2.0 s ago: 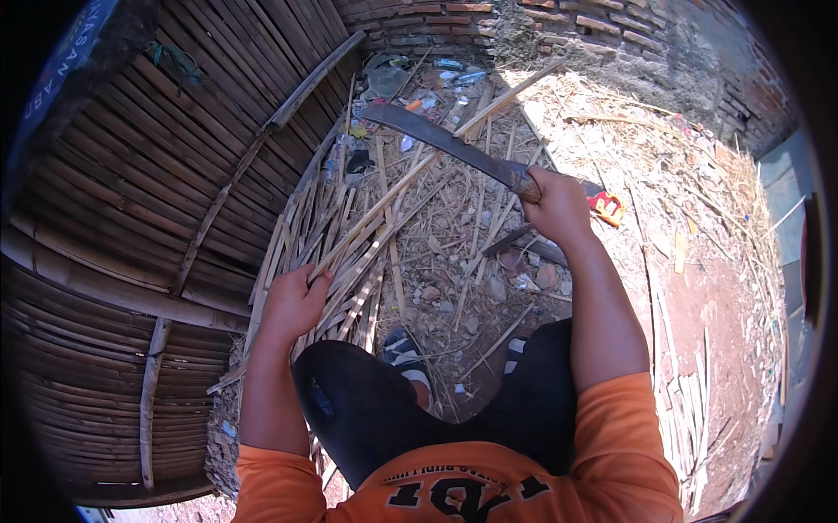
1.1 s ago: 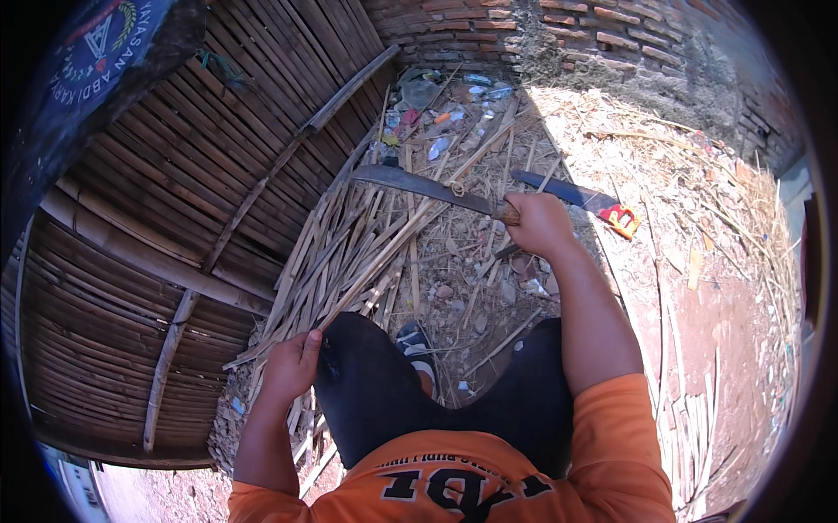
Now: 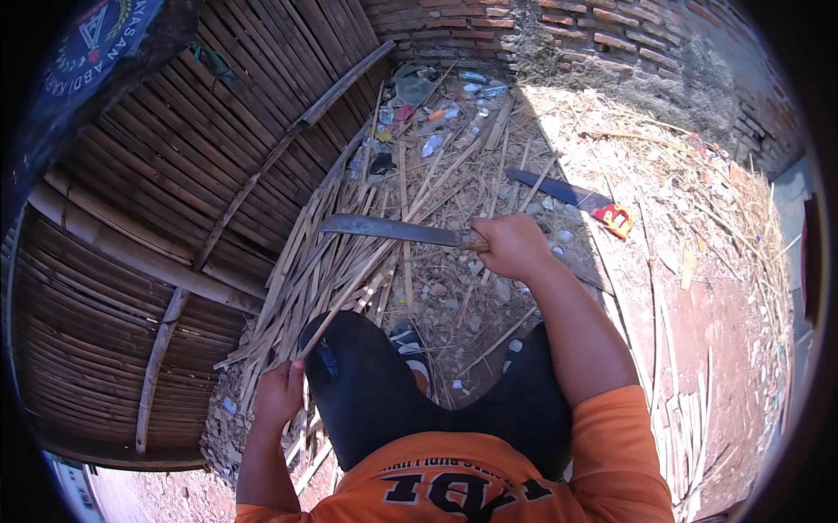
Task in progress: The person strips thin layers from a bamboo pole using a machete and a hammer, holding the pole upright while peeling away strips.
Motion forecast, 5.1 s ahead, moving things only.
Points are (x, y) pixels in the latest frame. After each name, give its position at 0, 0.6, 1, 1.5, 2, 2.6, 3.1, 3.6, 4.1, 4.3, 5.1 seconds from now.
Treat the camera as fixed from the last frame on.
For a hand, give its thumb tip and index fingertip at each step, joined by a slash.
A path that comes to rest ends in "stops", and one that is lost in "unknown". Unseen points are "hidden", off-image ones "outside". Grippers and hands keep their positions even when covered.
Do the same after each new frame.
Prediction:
machete with wooden handle: (412, 233) (398, 234) (428, 193) (439, 163) (450, 164) (408, 202) (426, 188) (425, 188) (432, 171) (372, 292) (395, 224)
long flat bamboo strip: (393, 243) (379, 231) (377, 238) (403, 236) (405, 242) (399, 237) (400, 252) (401, 255) (401, 233) (410, 222) (390, 218)
left hand: (300, 360)/(296, 378) (287, 370)/(286, 388) (288, 370)/(286, 388) (303, 376)/(305, 399) (308, 373)/(305, 392) (308, 368)/(304, 386) (302, 374)/(295, 393) (305, 374)/(296, 392) (312, 357)/(311, 376) (321, 356)/(322, 377) (323, 358)/(326, 386)
right hand: (485, 251)/(484, 239) (476, 253)/(477, 235) (494, 236)/(496, 223) (503, 229)/(507, 216) (495, 228)/(501, 219) (471, 249)/(484, 238) (485, 241)/(488, 228) (476, 244)/(487, 232) (485, 236)/(490, 226) (454, 283)/(458, 266) (469, 261)/(471, 247)

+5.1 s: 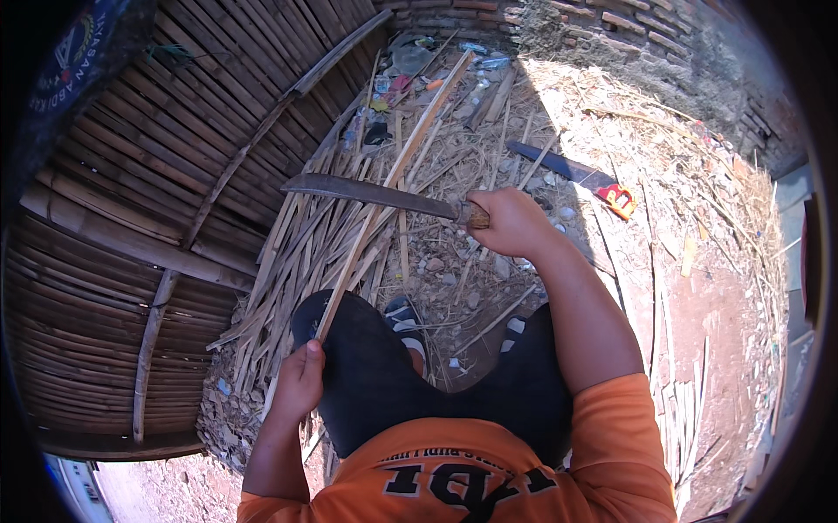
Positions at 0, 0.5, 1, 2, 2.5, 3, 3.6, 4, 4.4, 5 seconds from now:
machete with wooden handle: (390, 197) (357, 247) (351, 253) (361, 265) (382, 212) (393, 198) (395, 203) (396, 191) (366, 270) (387, 197)
long flat bamboo strip: (385, 191) (399, 188) (401, 190) (402, 212) (400, 207) (392, 216) (379, 223) (375, 227) (383, 236) (374, 234)
left hand: (315, 342)/(320, 371) (328, 331)/(328, 351) (332, 327)/(332, 347) (320, 343)/(321, 360) (314, 341)/(314, 358) (309, 345)/(307, 362) (298, 346)/(296, 361) (295, 351)/(293, 366) (290, 356)/(288, 369) (284, 362)/(281, 372)
right hand: (470, 238)/(471, 223) (449, 259)/(446, 244) (444, 263)/(443, 249) (457, 243)/(454, 232) (471, 229)/(469, 220) (464, 236)/(466, 221) (470, 226)/(473, 210) (469, 226)/(469, 212) (447, 243)/(447, 229) (464, 228)/(463, 210)

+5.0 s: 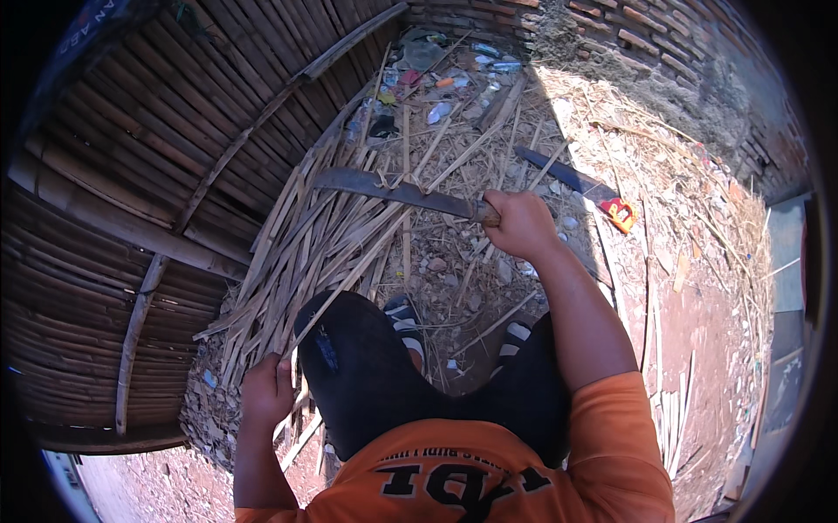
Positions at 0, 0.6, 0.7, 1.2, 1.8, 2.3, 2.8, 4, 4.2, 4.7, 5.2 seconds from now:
machete with wooden handle: (409, 194) (468, 140) (477, 139) (432, 175) (395, 208) (395, 225) (383, 250) (476, 134) (399, 245) (420, 196) (436, 178)
long flat bamboo strip: (390, 230) (384, 239) (382, 232) (391, 219) (397, 219) (410, 234) (409, 235) (395, 224) (418, 245) (403, 225) (408, 219)
left hand: (288, 361)/(284, 371) (281, 367)/(278, 380) (280, 368)/(278, 382) (294, 364)/(292, 380) (304, 358)/(301, 374) (302, 369)/(299, 384) (302, 374)/(301, 388) (278, 367)/(274, 370) (296, 370)/(292, 375) (292, 370)/(288, 381) (300, 372)/(297, 386)
right hand: (485, 232)/(485, 215) (504, 210)/(513, 200) (502, 206)/(514, 200) (495, 227)/(502, 215) (481, 241)/(484, 227) (485, 241)/(486, 224) (477, 255)/(477, 239) (515, 215)/(519, 204) (487, 248)/(490, 232) (498, 228)/(503, 215) (502, 223)/(510, 212)

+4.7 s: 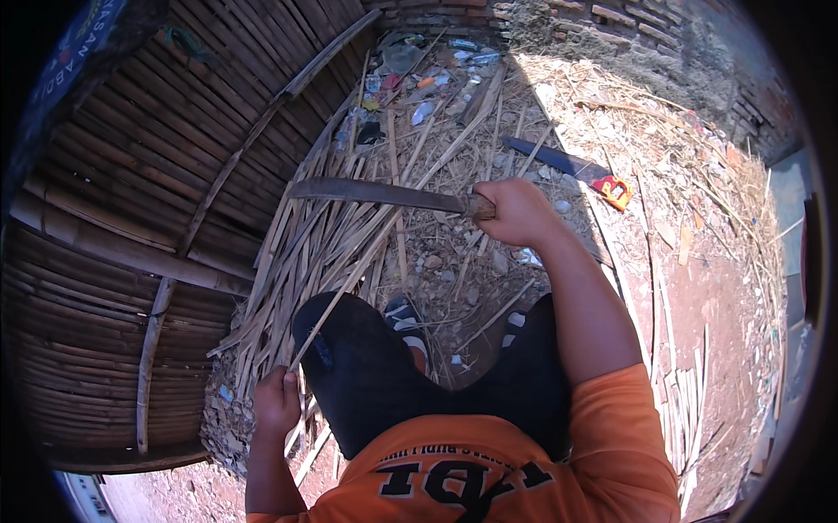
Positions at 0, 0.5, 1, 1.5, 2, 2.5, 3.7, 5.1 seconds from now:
machete with wooden handle: (397, 195) (410, 176) (368, 244) (391, 196) (409, 158) (416, 145) (367, 274) (371, 251)
long flat bamboo strip: (388, 225) (391, 219) (398, 181) (435, 147) (430, 152) (435, 156) (420, 167) (395, 169)
left hand: (291, 373)/(290, 384) (298, 374)/(298, 388) (332, 337)/(338, 358) (412, 281)/(390, 278) (392, 274)/(359, 271) (390, 273)/(350, 262) (388, 327)/(362, 331) (332, 328)/(342, 363)
right hand: (477, 217)/(481, 205) (480, 212)/(488, 201) (463, 239)/(462, 223) (489, 218)/(488, 205) (492, 210)/(497, 196) (495, 207)/(500, 194) (457, 253)/(465, 237) (463, 236)/(462, 223)

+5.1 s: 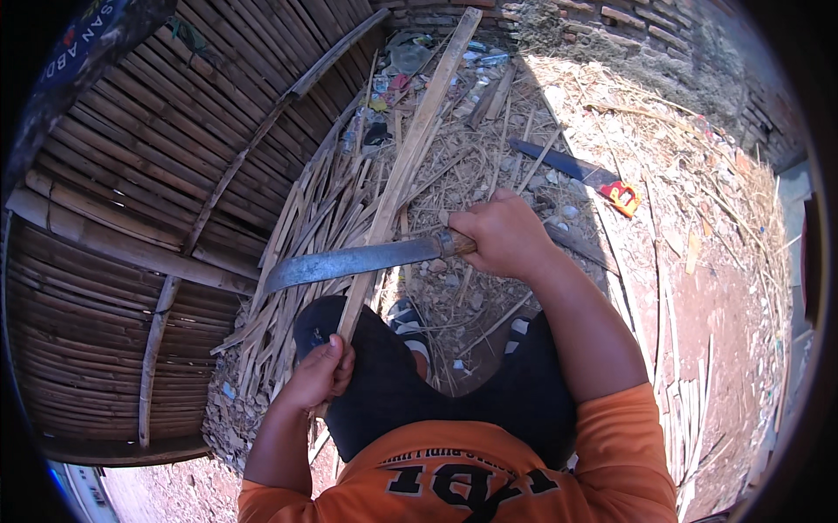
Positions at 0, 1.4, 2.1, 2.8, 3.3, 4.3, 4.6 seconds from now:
machete with wooden handle: (373, 258) (386, 225) (382, 243) (458, 132) (386, 217) (374, 240) (462, 124)
long flat bamboo strip: (399, 174) (384, 203) (407, 225) (402, 228) (397, 213) (383, 216) (379, 218)
left hand: (332, 333)/(342, 368) (317, 366)/(328, 400) (319, 382)/(325, 417) (305, 391)/(310, 425) (311, 366)/(308, 385) (298, 353)/(289, 362) (292, 356)/(283, 369)
right hand: (466, 244)/(465, 231) (476, 236)/(482, 222) (473, 233)/(475, 224) (512, 193)/(523, 182) (474, 237)/(482, 222) (459, 256)/(463, 237) (509, 192)/(520, 185)

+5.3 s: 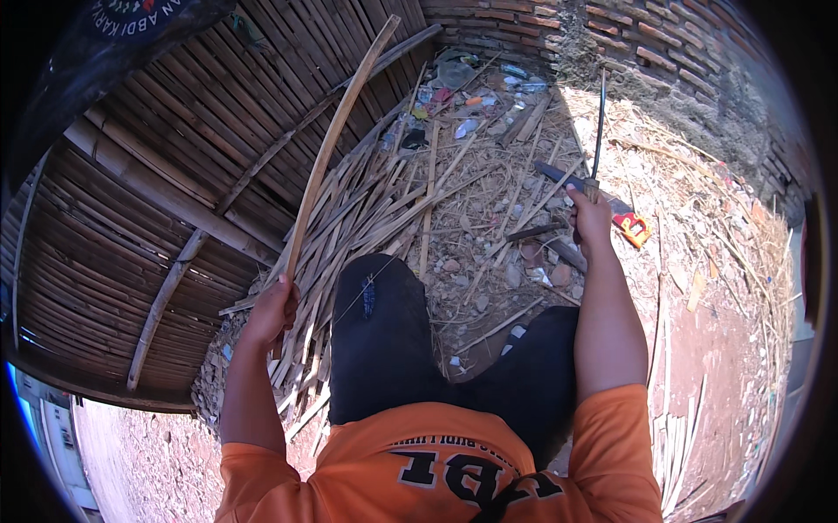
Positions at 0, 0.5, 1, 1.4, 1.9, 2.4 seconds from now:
machete with wooden handle: (597, 146) (595, 165) (487, 140) (498, 130) (480, 160) (474, 213)
long flat bamboo strip: (322, 157) (289, 143) (308, 112) (328, 89) (323, 159) (340, 189)
left hand: (281, 272)/(295, 299) (293, 185)/(319, 197) (332, 145)/(365, 149) (380, 138)/(411, 140) (223, 131)/(268, 112) (310, 148)/(318, 160)
right hand: (568, 186)/(573, 197) (571, 199)/(578, 210) (472, 214)/(480, 220) (465, 215)/(480, 210) (479, 235)/(491, 231) (479, 254)/(496, 253)

